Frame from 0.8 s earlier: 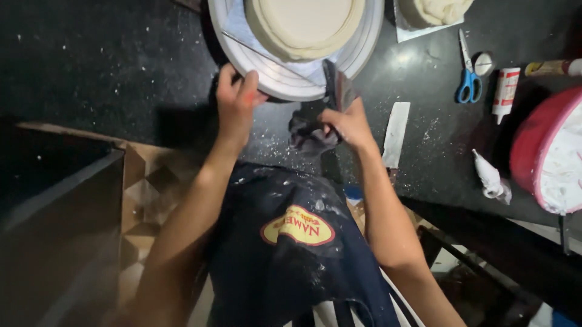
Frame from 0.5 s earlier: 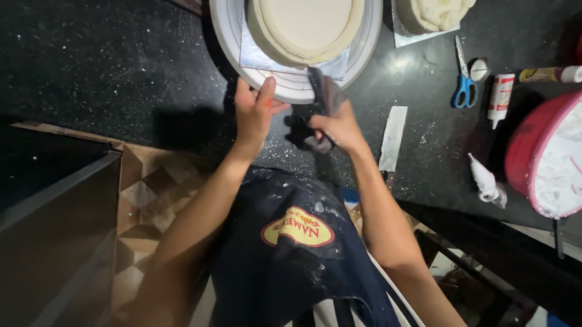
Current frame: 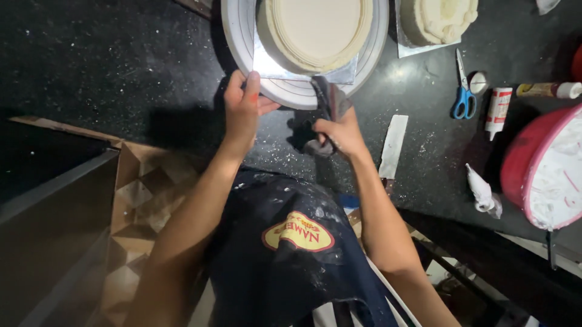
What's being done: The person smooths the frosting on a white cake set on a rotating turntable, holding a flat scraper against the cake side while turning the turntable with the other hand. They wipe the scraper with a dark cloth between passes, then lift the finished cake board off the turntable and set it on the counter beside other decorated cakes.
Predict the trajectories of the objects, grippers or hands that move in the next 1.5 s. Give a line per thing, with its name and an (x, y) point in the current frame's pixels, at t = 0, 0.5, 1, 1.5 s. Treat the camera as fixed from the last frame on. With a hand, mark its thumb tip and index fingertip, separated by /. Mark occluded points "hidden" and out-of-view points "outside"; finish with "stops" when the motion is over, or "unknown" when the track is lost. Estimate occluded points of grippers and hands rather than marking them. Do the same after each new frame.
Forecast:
large white frosted cake on silver board: (313, 31) (311, 9) (333, 2) outside
round white cake turntable: (305, 33) outside stops
dark cloth: (326, 114) (304, 142) (326, 154) (326, 154)
left hand: (253, 71)/(262, 70) (226, 71)/(239, 68) outside (229, 11)/outside
right hand: (316, 124)/(325, 85) (295, 151)/(300, 124) (412, 88)/(361, 74) outside

